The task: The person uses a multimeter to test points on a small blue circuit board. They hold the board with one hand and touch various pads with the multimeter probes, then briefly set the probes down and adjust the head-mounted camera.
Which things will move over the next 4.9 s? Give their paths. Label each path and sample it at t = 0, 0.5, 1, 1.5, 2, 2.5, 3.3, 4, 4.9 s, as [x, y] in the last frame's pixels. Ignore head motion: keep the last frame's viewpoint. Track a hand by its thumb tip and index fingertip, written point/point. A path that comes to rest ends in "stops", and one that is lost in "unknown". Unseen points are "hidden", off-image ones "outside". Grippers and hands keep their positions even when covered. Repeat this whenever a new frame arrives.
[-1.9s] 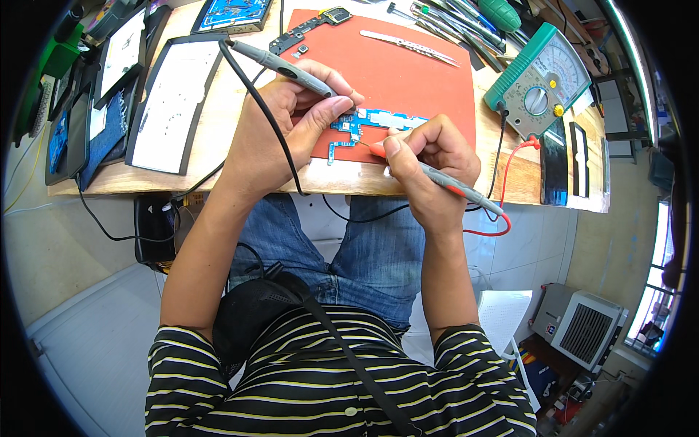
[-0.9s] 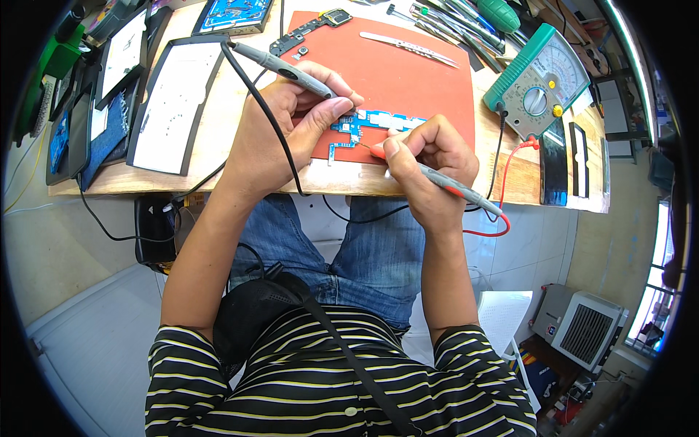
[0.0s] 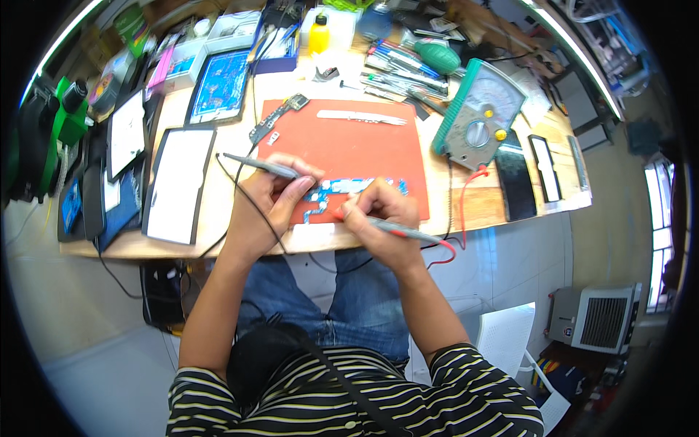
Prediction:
grey multimeter probe with black lead: [270, 167] [264, 170] [260, 171] [260, 170] [256, 170] [256, 165] [255, 166] [255, 167] [260, 162]
grey multimeter probe with red lead: [384, 226] [378, 228] [375, 228] [376, 231] hidden hidden hidden hidden [475, 198]
left hand: [306, 179]/[306, 173] [303, 182]/[302, 176] [302, 182]/[303, 176] [303, 180]/[302, 177] [298, 178]/[295, 171] [295, 175]/[292, 169] unknown
right hand: [344, 205]/[362, 214] [340, 208]/[357, 215] [338, 212]/[354, 217] [339, 212]/[354, 217] outside outside outside outside [460, 167]/[427, 156]

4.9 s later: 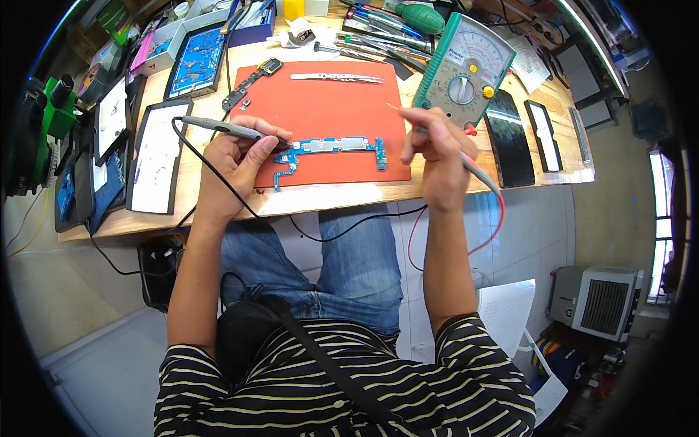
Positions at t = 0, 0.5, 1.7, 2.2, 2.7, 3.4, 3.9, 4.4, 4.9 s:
grey multimeter probe with black lead: [234, 129] [230, 122] [258, 169] [388, 50] [386, 89] stops
grey multimeter probe with red lead: [463, 160] [427, 139] [420, 163] [405, 93] [408, 103] stops
left hand: [273, 139]/[272, 132] [269, 132]/[268, 127] [294, 152]/[295, 141] [376, 33]/[388, 15] [234, 272]/[230, 255] [243, 378]/[243, 329] [248, 355]/[247, 320] [252, 331]/[251, 312] [246, 353]/[230, 320]
right hand: [439, 121]/[404, 112] [391, 118]/[402, 129] [426, 161]/[444, 171] [417, 148]/[405, 116] [430, 416]/[376, 403] [558, 193]/[584, 161] [630, 287]/[654, 244] [616, 262]/[640, 217] [582, 210]/[604, 165]

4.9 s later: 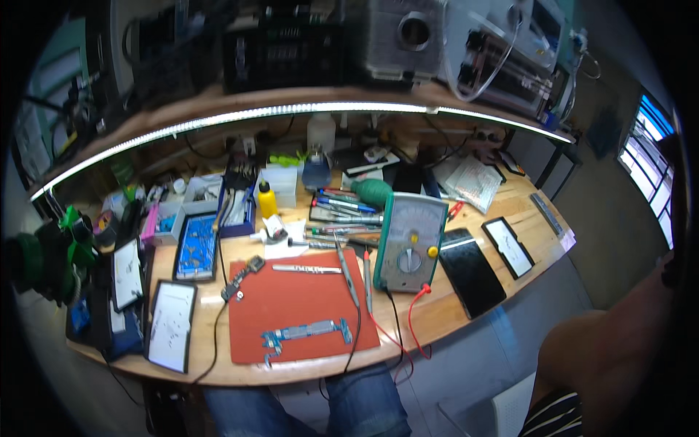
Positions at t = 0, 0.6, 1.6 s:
right hand: [514, 327]/[531, 276] outside/[466, 409] unknown

